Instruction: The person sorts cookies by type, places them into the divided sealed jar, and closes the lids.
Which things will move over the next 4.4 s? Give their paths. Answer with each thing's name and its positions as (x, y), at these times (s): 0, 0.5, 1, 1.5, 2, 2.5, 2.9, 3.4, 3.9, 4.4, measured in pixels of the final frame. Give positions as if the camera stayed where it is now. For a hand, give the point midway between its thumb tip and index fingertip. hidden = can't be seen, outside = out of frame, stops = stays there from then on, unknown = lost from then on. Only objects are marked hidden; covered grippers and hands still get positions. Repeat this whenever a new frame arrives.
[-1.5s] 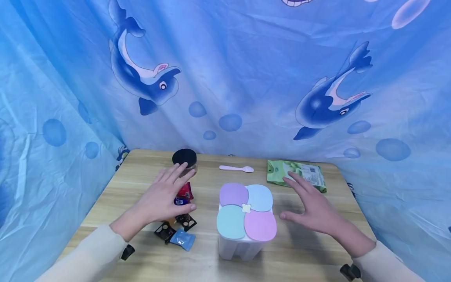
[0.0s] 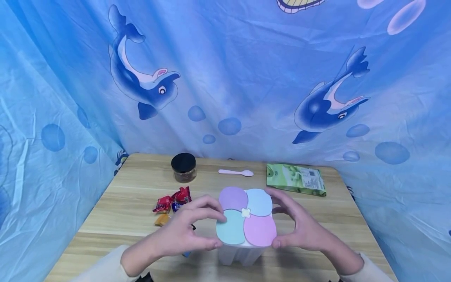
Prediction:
mint green jar lid flap: (230, 227) (230, 228) (231, 223) (232, 215) (236, 211) (243, 204) stops
left hand: (219, 235) (222, 237) (223, 231) (221, 221) (220, 207) (232, 196) (231, 195) (232, 195) (232, 194) (228, 193)
right hand: (265, 214) (265, 215) (264, 214) (265, 208) (264, 207) (264, 207) (266, 204) (261, 207) (251, 216) (251, 216)

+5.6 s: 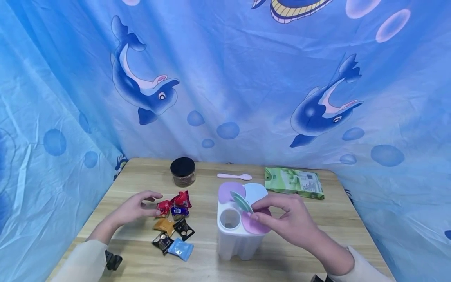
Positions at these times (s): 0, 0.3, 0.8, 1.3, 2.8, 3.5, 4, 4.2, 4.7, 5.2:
red cookie packet: (163, 208) (164, 208) (163, 210) (161, 206) (227, 214) (229, 217) stops
left hand: (155, 206) (156, 211) (156, 211) (154, 207) (220, 211) (227, 224) (230, 220) (230, 221) (229, 224) (228, 231)

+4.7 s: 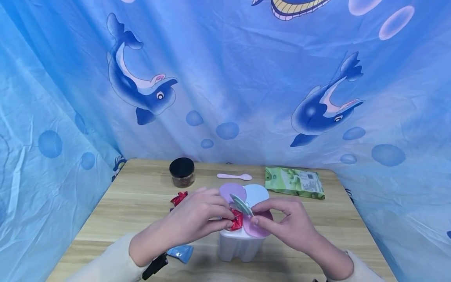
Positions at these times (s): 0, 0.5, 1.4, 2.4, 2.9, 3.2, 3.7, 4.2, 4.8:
red cookie packet: (180, 198) (180, 198) (180, 198) (180, 198) (183, 202) (183, 202) (183, 201) (181, 196) (198, 190)
left hand: (230, 227) (229, 235) (234, 230) (175, 192) (174, 197) (175, 199) (176, 199) (173, 194) (185, 185)

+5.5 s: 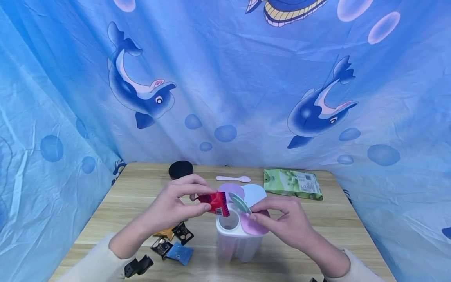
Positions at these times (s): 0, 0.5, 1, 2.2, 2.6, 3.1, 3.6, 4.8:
red cookie packet: (215, 203) (223, 212) (228, 217) (231, 219) (233, 218) (233, 220) hidden hidden
left hand: (208, 202) (221, 215) (229, 221) (220, 226) (226, 221) (227, 223) (221, 219) (172, 214)

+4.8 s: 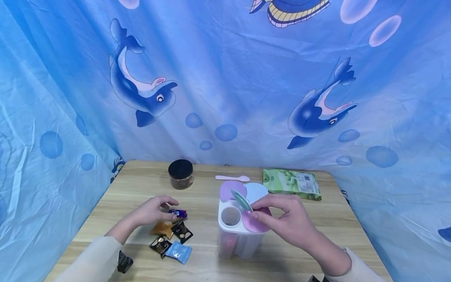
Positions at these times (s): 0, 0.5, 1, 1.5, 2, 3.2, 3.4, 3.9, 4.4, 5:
dark blue-purple cookie packet: (180, 214) (180, 212) (180, 212) (180, 213) (179, 205) (222, 203) (223, 208) (230, 213) (234, 215) (230, 214)
left hand: (172, 213) (172, 217) (171, 217) (171, 216) (169, 205) (212, 200) (215, 202) (222, 207) (231, 210) (226, 215)

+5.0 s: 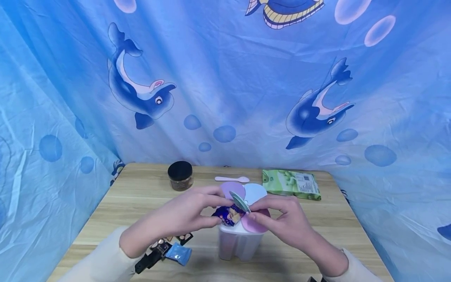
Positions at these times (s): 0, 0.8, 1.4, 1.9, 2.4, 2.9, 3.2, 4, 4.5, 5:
left hand: (225, 216) (226, 218) (231, 220) (232, 215) (231, 217) (229, 212) (224, 220) (226, 219) (231, 195) (233, 200)

